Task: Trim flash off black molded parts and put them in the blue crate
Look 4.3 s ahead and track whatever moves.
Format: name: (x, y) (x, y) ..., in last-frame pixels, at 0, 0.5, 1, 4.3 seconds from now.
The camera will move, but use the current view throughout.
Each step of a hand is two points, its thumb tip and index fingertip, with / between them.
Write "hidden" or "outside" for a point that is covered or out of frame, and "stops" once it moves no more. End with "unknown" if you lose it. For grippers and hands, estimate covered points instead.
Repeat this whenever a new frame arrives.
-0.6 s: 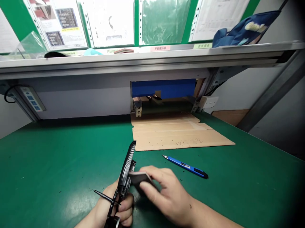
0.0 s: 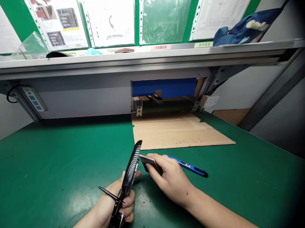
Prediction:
red sanding pad: (151, 163) (150, 168) (143, 180) (150, 192)
black plastic sprue: (113, 196) (113, 194) (111, 195) (105, 153)
pair of black molded shells: (117, 219) (116, 219) (115, 219) (98, 190)
black curved molded shell: (132, 166) (132, 166) (134, 167) (118, 127)
black curved molded shell: (133, 167) (131, 168) (129, 169) (145, 169)
left hand: (124, 169)/(139, 174) (130, 175)/(133, 189) (123, 167)/(132, 177) (97, 155)/(99, 165)
right hand: (148, 164)/(142, 163) (149, 171)/(138, 170) (146, 180)/(136, 179) (140, 174)/(137, 161)

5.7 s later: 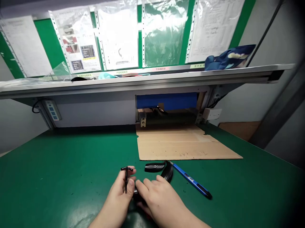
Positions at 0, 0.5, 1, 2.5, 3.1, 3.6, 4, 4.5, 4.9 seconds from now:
blue utility knife: (191, 181) (191, 181) (191, 181) (156, 185) (169, 172) (170, 175) (170, 170) (158, 182) (163, 181)
black plastic sprue: (126, 177) (68, 157) hidden hidden hidden hidden hidden hidden hidden
pair of black molded shells: (138, 193) (140, 190) (143, 186) (137, 200) (136, 204) (137, 202) (136, 203) (137, 199) (137, 200)
left hand: (132, 177)/(132, 169) (70, 148)/(79, 146) (145, 192)/(151, 176) (142, 189)/(141, 208) (145, 191)/(145, 207) (145, 193)/(146, 213) (144, 191)/(144, 211) (143, 188)/(146, 203) (143, 188)/(146, 205)

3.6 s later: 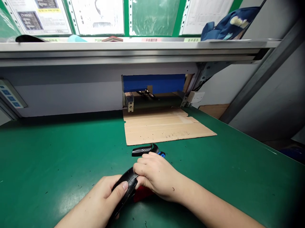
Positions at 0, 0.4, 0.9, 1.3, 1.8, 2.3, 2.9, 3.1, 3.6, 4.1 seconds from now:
blue utility knife: (158, 157) (159, 153) (147, 167) (152, 165) (145, 160) (146, 162) (157, 154) (159, 153) (161, 154) (161, 159)
pair of black molded shells: (123, 191) (122, 193) (123, 188) (123, 189) (126, 192) (126, 191) (122, 180) stops
left hand: (132, 181)/(134, 200) (131, 179)/(131, 197) (130, 177)/(134, 190) (130, 176)/(133, 191) (131, 184)/(134, 196) (130, 183)/(135, 196) (122, 168)/(125, 163) (122, 166)/(124, 163) (124, 168)/(127, 169) (126, 170)/(126, 172)
right hand: (128, 183)/(141, 177) (130, 183)/(140, 170) (137, 179)/(144, 171) (136, 183)/(130, 173) (143, 194)/(131, 168) (141, 188)/(137, 181) (128, 186)/(136, 164) (126, 177)/(138, 164) (127, 175)/(140, 168) (127, 179)/(141, 176)

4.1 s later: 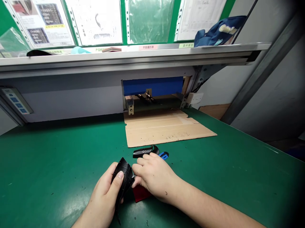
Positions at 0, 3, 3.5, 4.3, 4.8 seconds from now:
blue utility knife: (160, 159) hidden hidden (233, 163) (188, 135)
black curved molded shell: (155, 149) hidden hidden (166, 160) (178, 178)

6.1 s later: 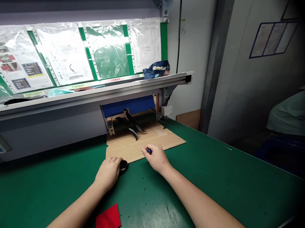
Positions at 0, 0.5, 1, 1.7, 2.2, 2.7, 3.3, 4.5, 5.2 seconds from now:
blue utility knife: (149, 151) (148, 151) (145, 153) (98, 195) (103, 191) (105, 191) (106, 183) (112, 186) (99, 193)
black curved molded shell: (123, 167) (125, 178) (112, 168) (80, 188) (76, 192) (77, 195) (77, 196) (77, 200) (76, 200)
black curved molded shell: (120, 170) (123, 175) (115, 166) (87, 194) (86, 207) (82, 214) (83, 213) (80, 213) (81, 212)
left hand: (120, 163)/(124, 161) (123, 186)/(124, 175) (114, 171)/(116, 172) (74, 180)/(85, 179) (75, 195)/(85, 183) (74, 200)/(84, 186) (76, 201)/(83, 186) (77, 204)/(82, 191) (76, 202)/(79, 191)
right hand: (143, 148)/(146, 153) (141, 149)/(145, 155) (140, 152)/(143, 157) (88, 201)/(86, 200) (90, 199)/(98, 194) (97, 207)/(99, 194) (88, 201)/(98, 190) (89, 203)/(106, 200) (88, 200)/(106, 201)

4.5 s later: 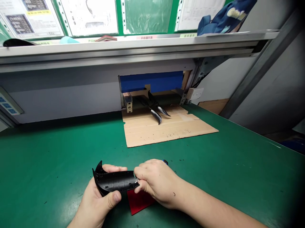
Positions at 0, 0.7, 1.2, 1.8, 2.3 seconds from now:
blue utility knife: (152, 171) (143, 178) (145, 184) (154, 166) (156, 171)
black curved molded shell: (116, 181) (116, 182) (111, 170) (108, 172) (110, 176)
black curved molded shell: (109, 187) (111, 187) (116, 186) (118, 185) (120, 190)
left hand: (121, 189)/(117, 171) (120, 187)/(115, 171) (112, 172)/(111, 160) (109, 176)/(107, 159) (114, 183)/(109, 166)
right hand: (132, 187)/(142, 183) (137, 188)/(148, 186) (124, 199)/(126, 197) (128, 186)/(136, 178) (124, 189)/(137, 184)

